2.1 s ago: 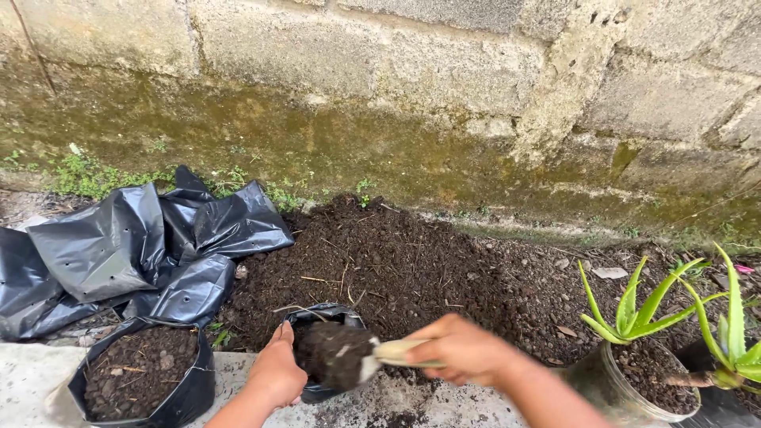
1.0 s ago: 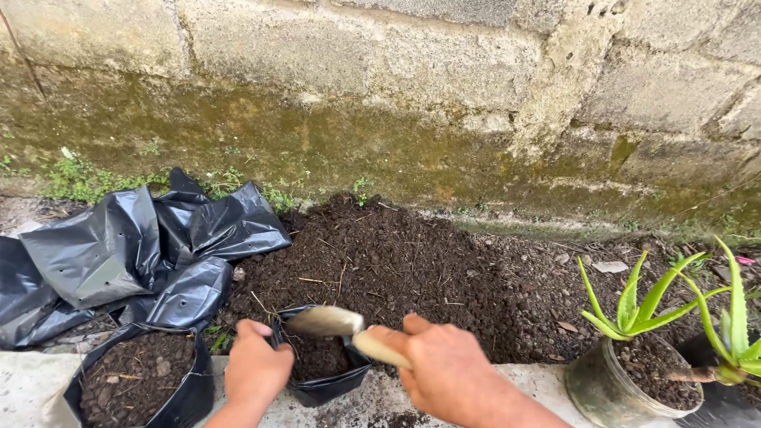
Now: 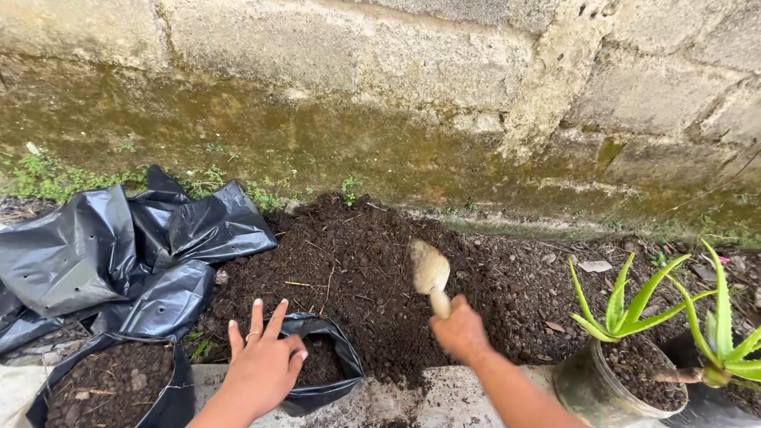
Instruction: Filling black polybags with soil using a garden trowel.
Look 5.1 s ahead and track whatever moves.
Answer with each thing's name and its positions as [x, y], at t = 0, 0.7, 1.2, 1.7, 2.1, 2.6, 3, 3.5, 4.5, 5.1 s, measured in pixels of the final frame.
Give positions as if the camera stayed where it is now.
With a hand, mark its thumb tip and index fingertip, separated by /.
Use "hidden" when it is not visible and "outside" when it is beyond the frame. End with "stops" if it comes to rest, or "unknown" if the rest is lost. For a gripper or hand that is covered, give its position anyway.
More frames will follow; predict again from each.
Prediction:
garden trowel with wooden handle: [434, 285] [386, 304] [380, 348] [342, 342] [335, 352] [385, 298] [383, 313] stops
small open black polybag: [315, 363] [315, 363] [303, 362] [305, 359] [304, 360] [309, 362] [309, 364] [313, 329] [311, 383] [320, 381]
left hand: [300, 360]/[298, 355] [278, 332]/[264, 291] [286, 363]/[262, 396] [279, 385]/[264, 391] [281, 380]/[266, 399] [280, 360]/[257, 373] [278, 358]/[264, 374] [259, 313]/[255, 331] [257, 348]/[259, 362] [303, 353]/[288, 351]
right hand: [439, 318]/[455, 305] [398, 340]/[401, 333] [431, 360]/[420, 372] [369, 381]/[375, 363] [400, 376]/[368, 338] [415, 355]/[413, 318] [349, 348]/[363, 357] [357, 290]/[364, 298] [340, 345]/[342, 344] [359, 336]/[363, 327]

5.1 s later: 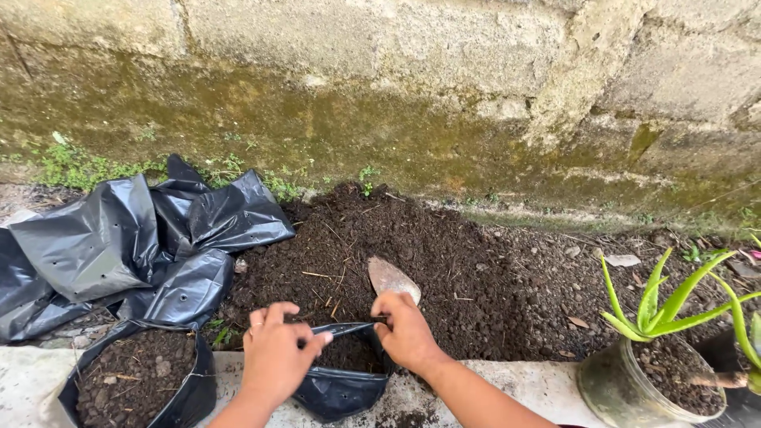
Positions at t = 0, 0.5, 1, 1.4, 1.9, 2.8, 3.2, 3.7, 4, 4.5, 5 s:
garden trowel with wooden handle: [404, 300] [410, 311] [412, 271] [391, 341] [364, 369] [370, 381] [388, 335] [456, 272] [514, 284] [452, 326] [416, 315]
left hand: [324, 342]/[309, 340] [309, 400]/[311, 323] [300, 379]/[301, 330] [299, 370]/[303, 314] [294, 373]/[296, 314] [299, 376]/[297, 318] [298, 372]/[298, 310] [322, 370]/[332, 346] [343, 374]/[377, 317] [318, 343]/[328, 279] [308, 341]/[305, 278]
right hand: [380, 327]/[384, 318] [400, 337]/[402, 334] [436, 310]/[421, 288] [444, 355]/[416, 327] [400, 369]/[393, 350] [396, 355]/[393, 343] [420, 330]/[411, 313] [474, 301]/[467, 302] [490, 310]/[498, 318] [435, 349]/[442, 360] [409, 342]/[423, 357]

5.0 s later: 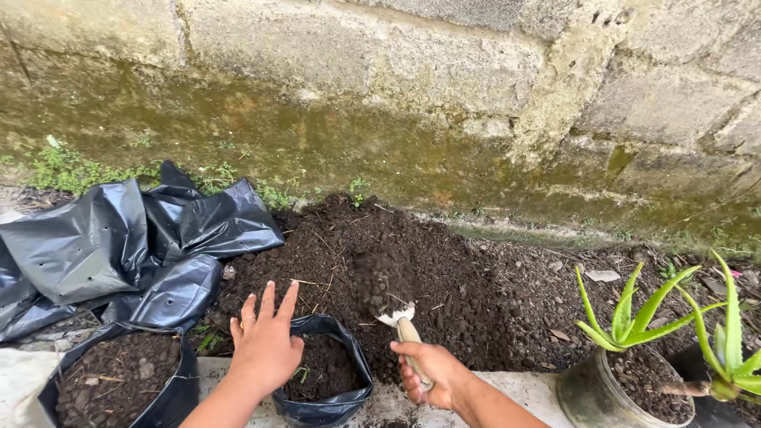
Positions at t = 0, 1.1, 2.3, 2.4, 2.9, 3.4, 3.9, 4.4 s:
garden trowel with wooden handle: [400, 319] [352, 360] [448, 361] [434, 358] [406, 348] [414, 323] [400, 339] [371, 353]
left hand: [294, 344]/[293, 283] [287, 377]/[278, 405] [288, 354]/[266, 360] [287, 354]/[265, 359] [281, 354]/[260, 359] [284, 352]/[264, 356] [283, 354]/[267, 354] [277, 360]/[268, 354]
right hand: [394, 347]/[407, 361] [374, 415]/[385, 404] [434, 387]/[433, 392] [413, 393]/[413, 395] [383, 377]/[384, 384] [412, 343]/[411, 349] [449, 358]/[431, 371] [402, 406]/[402, 391]

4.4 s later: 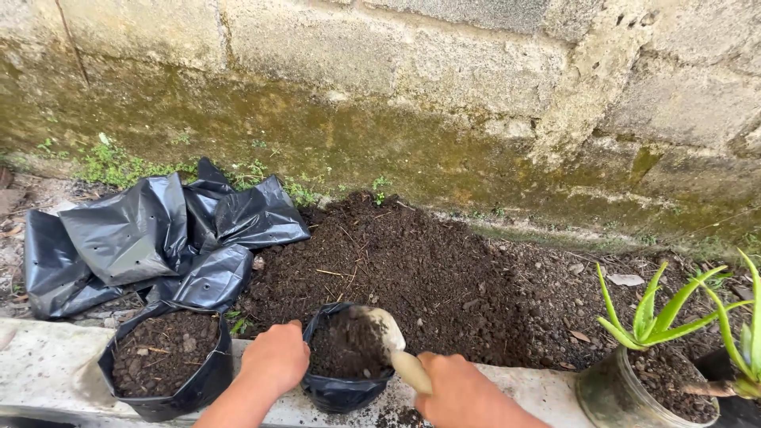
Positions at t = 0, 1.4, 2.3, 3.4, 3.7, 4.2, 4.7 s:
garden trowel with wooden handle: [391, 345] [380, 325] [389, 324] [372, 335] [425, 247] [428, 301] [429, 307]
left hand: [301, 346]/[292, 340] [314, 334]/[334, 305] [345, 393]/[346, 388] [354, 403]/[349, 399] [321, 348]/[317, 330] [309, 346]/[291, 348] [296, 340]/[304, 342]
right hand: [420, 396]/[419, 383] [409, 361]/[389, 334] [398, 319]/[401, 302] [379, 300]/[395, 300] [477, 241]/[476, 247] [454, 328]/[449, 338] [375, 339]/[389, 341]

